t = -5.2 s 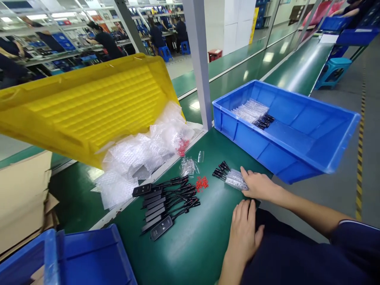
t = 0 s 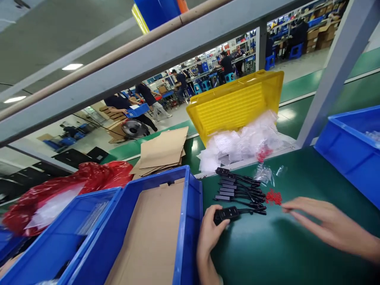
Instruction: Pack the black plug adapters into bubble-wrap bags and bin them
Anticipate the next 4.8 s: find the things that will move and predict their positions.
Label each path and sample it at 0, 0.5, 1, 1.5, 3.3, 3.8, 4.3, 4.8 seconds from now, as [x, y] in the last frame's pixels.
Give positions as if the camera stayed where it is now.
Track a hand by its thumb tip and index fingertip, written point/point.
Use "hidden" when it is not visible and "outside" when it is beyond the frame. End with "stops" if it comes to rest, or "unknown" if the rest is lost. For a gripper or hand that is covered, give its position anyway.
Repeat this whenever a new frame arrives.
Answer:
black plug adapter: [227, 215] [240, 217] [252, 214] [251, 213] hidden hidden [248, 213] [252, 215]
left hand: [225, 220]/[222, 210] [231, 211]/[236, 205] [248, 211]/[254, 205] [248, 212]/[252, 205] unknown

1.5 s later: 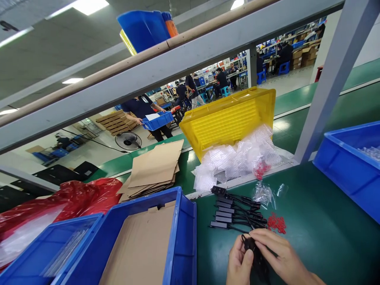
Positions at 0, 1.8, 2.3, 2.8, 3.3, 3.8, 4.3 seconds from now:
black plug adapter: [254, 253] hidden hidden [251, 252] [256, 255] [261, 257] [246, 252]

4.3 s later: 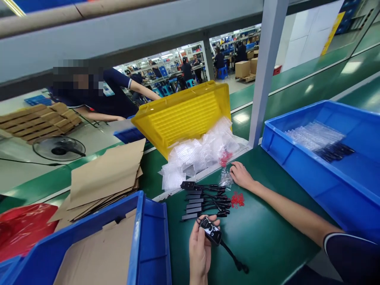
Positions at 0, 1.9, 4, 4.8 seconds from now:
black plug adapter: [212, 232] [229, 201] [230, 259] [248, 218]
left hand: [202, 225]/[206, 218] [186, 261]/[191, 249] unknown
right hand: [232, 170]/[231, 171] [243, 220]/[236, 223] [253, 273]/[262, 284] unknown

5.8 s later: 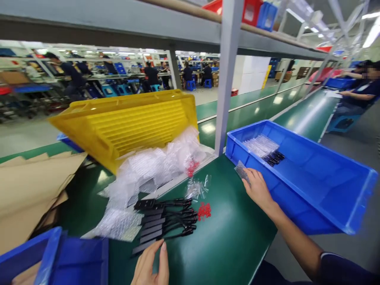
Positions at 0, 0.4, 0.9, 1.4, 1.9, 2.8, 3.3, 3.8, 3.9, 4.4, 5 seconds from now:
black plug adapter: [243, 173] [252, 179] stops
black plug adapter: [144, 248] [144, 248] [158, 245] [169, 252] [173, 258] [159, 258] [160, 253] [158, 252] [158, 252] [161, 254] [163, 264]
black plug adapter: [145, 205] [145, 205] [145, 205] [145, 205] [148, 204] [162, 190] stops
left hand: [165, 246]/[165, 241] [133, 260]/[136, 254] [149, 246]/[166, 246] [164, 259]/[169, 238] [168, 266]/[173, 243] [155, 262]/[163, 244] [156, 259]/[164, 242] [154, 257]/[164, 241] [154, 258]/[163, 241] [157, 261]/[164, 243] [162, 279]/[167, 247]
right hand: [245, 179]/[242, 171] [178, 246]/[177, 242] [173, 237]/[173, 239] [191, 238]/[185, 243] [170, 207]/[167, 200] [177, 207]/[176, 203] [176, 199]/[176, 201] [178, 195]/[176, 198] [178, 195]/[177, 198] [167, 222]/[162, 229] [169, 247]/[155, 259]

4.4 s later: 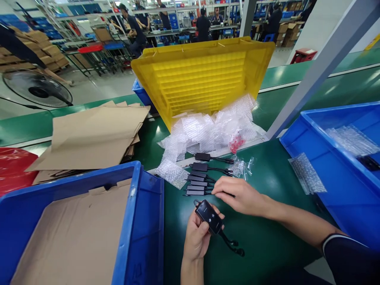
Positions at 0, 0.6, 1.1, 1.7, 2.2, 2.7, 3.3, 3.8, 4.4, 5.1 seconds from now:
black plug adapter: [210, 217] [214, 233] [212, 242] [208, 233] [213, 234] [210, 230] [215, 237] [213, 237] [218, 240] [213, 235]
left hand: [208, 222]/[210, 207] [215, 242]/[214, 213] [215, 252]/[214, 215] [208, 239]/[210, 212] [210, 240]/[212, 212] [208, 236]/[209, 213] [212, 245]/[214, 217] [209, 246]/[213, 218] [215, 250]/[215, 223] [208, 243]/[213, 215]
right hand: [218, 192]/[212, 196] [221, 217]/[208, 221] [222, 225]/[209, 230] [221, 231]/[210, 237] [220, 223]/[207, 223] [222, 233]/[211, 239] [220, 225]/[207, 225] [221, 232]/[212, 237] [220, 221]/[219, 229] [237, 220]/[238, 231]

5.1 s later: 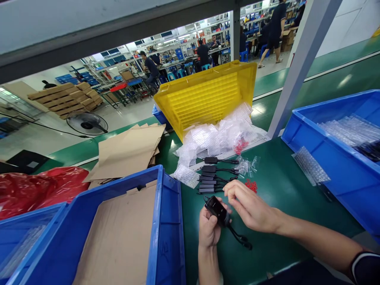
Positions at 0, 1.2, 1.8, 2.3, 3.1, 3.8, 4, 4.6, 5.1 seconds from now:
black plug adapter: [218, 211] [234, 191] [246, 195] [231, 216] [244, 218] [249, 217] [252, 220] [305, 163] [298, 161]
bubble-wrap bag: [186, 177] [187, 174] [181, 174] [208, 206] [237, 214] [247, 216] [250, 218] [302, 159] [296, 158]
black plug adapter: [206, 190] [206, 190] [206, 190] [206, 190] [206, 190] [206, 190] [206, 190] [206, 190] [205, 204]
left hand: [215, 217]/[219, 201] [198, 184]/[197, 180] [186, 179]/[188, 181] [219, 212]/[220, 215] [240, 231]/[243, 217] [237, 224]/[242, 222] [248, 222]/[253, 224] [206, 194]/[202, 188] [209, 204]/[204, 202]
right hand: [234, 195]/[235, 202] [256, 210]/[247, 218] [268, 212]/[256, 220] [256, 231]/[256, 244] [257, 220]/[243, 220] [264, 208]/[254, 211] [256, 225]/[253, 223] [305, 164]/[301, 165] [301, 165]/[298, 153]

